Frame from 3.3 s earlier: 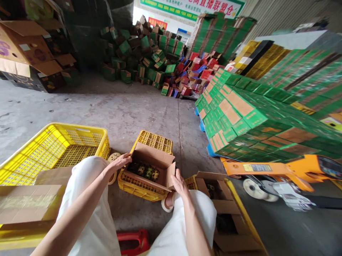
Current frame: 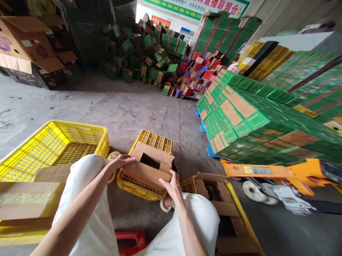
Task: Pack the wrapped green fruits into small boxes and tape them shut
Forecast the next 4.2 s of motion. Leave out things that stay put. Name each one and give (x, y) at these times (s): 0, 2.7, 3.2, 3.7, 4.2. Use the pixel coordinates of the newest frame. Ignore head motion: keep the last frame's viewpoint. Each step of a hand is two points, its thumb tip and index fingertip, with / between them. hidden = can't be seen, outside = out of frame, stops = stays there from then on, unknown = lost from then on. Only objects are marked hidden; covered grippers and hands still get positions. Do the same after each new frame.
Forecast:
right hand: (162, 179)/(168, 171) (155, 183)/(159, 182) (155, 183)/(156, 184) (148, 186)/(152, 169) (144, 191)/(150, 169)

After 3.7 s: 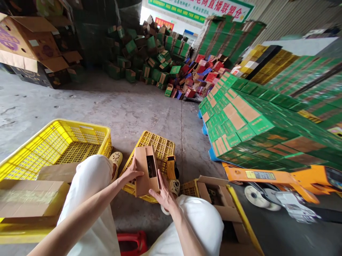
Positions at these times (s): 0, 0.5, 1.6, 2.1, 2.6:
left hand: (146, 173)/(140, 157) (145, 173)/(139, 156) (146, 172)/(137, 151) (147, 172)/(151, 163) (148, 171)/(151, 164)

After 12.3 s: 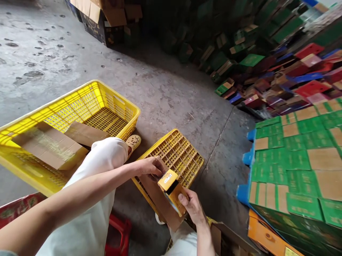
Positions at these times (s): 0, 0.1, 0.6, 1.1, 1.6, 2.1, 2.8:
yellow tape dispenser: (174, 191) (173, 191) (170, 190) (171, 190) (171, 191) (173, 193) (166, 188)
left hand: (163, 178)/(165, 177) (161, 178)/(165, 177) (159, 175)/(157, 177) (159, 172)/(156, 175) (158, 172)/(156, 175) (161, 166)/(153, 168) (145, 154)/(144, 157)
right hand: (177, 193)/(174, 195) (177, 193)/(172, 195) (174, 191)/(171, 196) (174, 191)/(172, 198) (174, 192)/(172, 201) (177, 194)/(176, 205) (165, 186)/(171, 197)

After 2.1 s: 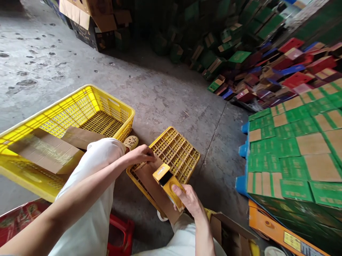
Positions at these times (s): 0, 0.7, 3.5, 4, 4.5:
yellow tape dispenser: (169, 185) (162, 181) (164, 183) (165, 183) (165, 186)
left hand: (157, 160)/(149, 163) (142, 152)/(141, 155) (137, 179)/(140, 168) unknown
right hand: (172, 185)/(173, 196) (161, 179)/(168, 189) (164, 179)/(167, 188) (165, 179)/(168, 188) (164, 180)/(169, 191)

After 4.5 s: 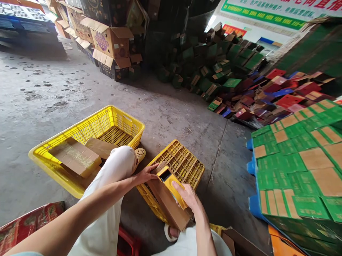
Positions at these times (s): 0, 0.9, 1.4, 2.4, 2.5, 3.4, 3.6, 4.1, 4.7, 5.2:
yellow tape dispenser: (173, 186) (174, 187) (174, 188) (174, 190) (174, 190) (177, 194) (176, 193) (176, 193) stops
left hand: (156, 175)/(159, 165) (159, 185)/(164, 169) (157, 194)/(166, 170) (157, 198)/(165, 172) (157, 198)/(165, 171) (157, 193)/(166, 173) (158, 193)/(167, 174) (158, 196)/(167, 176) (158, 195)/(167, 176) (159, 200)/(167, 176)
right hand: (172, 180)/(176, 192) (173, 181)/(176, 192) (173, 182)/(176, 193) (173, 184)/(174, 191) (173, 184)/(175, 192) (176, 186)/(179, 196) (177, 185)/(177, 195) (174, 186)/(177, 195) (177, 187)/(180, 198) (177, 188)/(178, 197)

